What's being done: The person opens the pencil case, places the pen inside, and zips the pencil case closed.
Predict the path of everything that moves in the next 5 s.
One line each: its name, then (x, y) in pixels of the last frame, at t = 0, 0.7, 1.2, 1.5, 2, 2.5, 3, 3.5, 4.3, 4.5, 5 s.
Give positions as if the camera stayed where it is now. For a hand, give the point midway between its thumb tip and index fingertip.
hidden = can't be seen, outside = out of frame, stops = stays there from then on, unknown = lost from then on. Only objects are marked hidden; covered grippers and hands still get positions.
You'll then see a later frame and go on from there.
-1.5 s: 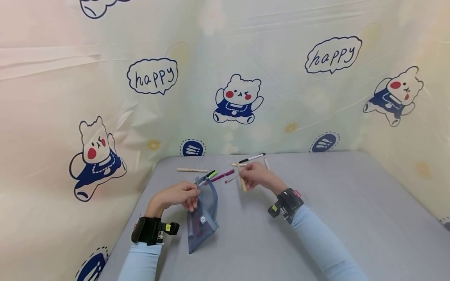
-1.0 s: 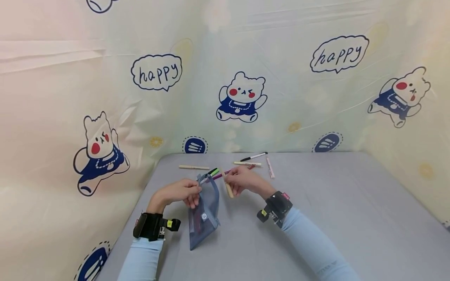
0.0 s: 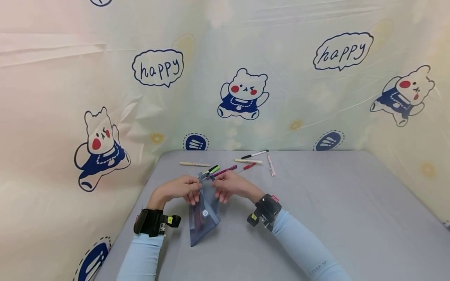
pale pink pen: (271, 165) (271, 165) (271, 165) (271, 165) (271, 165) (271, 165) (271, 166) (270, 165) (267, 163) (265, 164) (253, 167)
right hand: (205, 189) (223, 177) (243, 166) (250, 164) (259, 161) (265, 164) (266, 168) (266, 169) (262, 166) (259, 165) (247, 168)

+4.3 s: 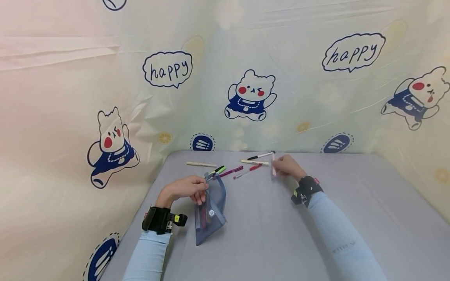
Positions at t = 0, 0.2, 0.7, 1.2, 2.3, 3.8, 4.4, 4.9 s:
pale pink pen: (274, 165) (271, 165) (260, 168) (249, 172) (230, 186) hidden hidden hidden
right hand: (269, 167) (265, 167) (254, 169) (243, 174) (224, 187) (220, 188) (231, 177) (239, 169)

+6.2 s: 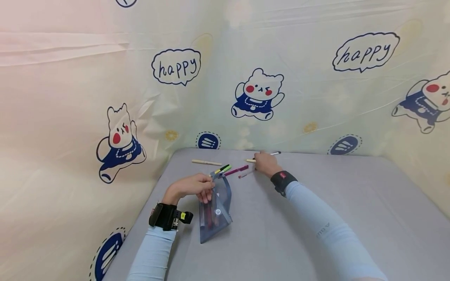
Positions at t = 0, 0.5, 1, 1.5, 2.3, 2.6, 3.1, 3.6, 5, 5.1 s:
cream white pen: (251, 161) (251, 161) (252, 159) (253, 158) (256, 169) (253, 174) (246, 181) (242, 187) (227, 199) (226, 199)
right hand: (251, 163) (251, 164) (251, 164) (252, 164) (248, 169) (244, 173) (237, 179) (231, 185) (225, 190) (225, 189)

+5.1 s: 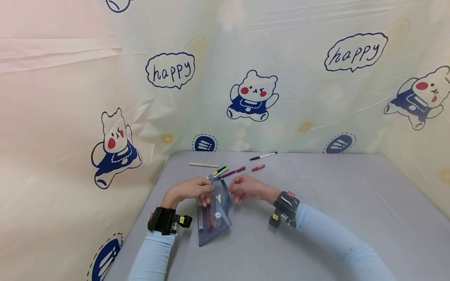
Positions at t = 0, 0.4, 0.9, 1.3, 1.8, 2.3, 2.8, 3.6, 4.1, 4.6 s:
red and clear pen: (253, 170) (253, 170) (253, 170) (253, 170) (253, 170) (253, 170) (253, 170) (240, 173) (242, 168) (247, 179)
right hand: (222, 190) (226, 187) (234, 179) (239, 175) (243, 170) (240, 171) (240, 171) (245, 171) (246, 172) (239, 180)

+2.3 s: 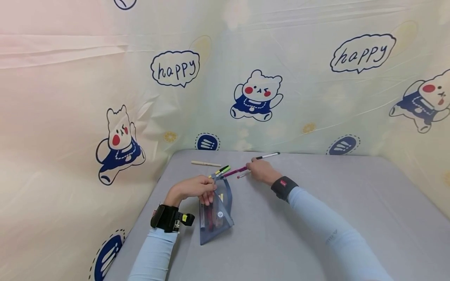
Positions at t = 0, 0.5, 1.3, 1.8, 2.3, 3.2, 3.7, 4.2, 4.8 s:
red and clear pen: (244, 175) (244, 175) (244, 172) (246, 168) (251, 180) (242, 191) (237, 198) (230, 199) (229, 200)
right hand: (243, 170) (243, 170) (247, 171) (248, 172) (242, 179) (233, 192) (226, 196) (217, 196) (216, 194)

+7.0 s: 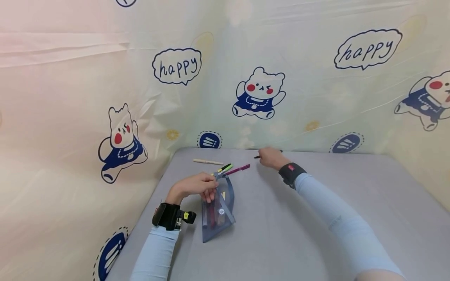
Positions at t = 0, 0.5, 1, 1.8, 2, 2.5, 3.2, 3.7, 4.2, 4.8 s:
white pen with black cap: (267, 155) (267, 155) (270, 155) (276, 154) (278, 157) (268, 159) (253, 163) (252, 170) (245, 182) (237, 193)
right hand: (256, 159) (255, 157) (253, 159) (253, 160) (253, 160) (253, 158) (244, 158) (244, 163) (236, 175) (228, 184)

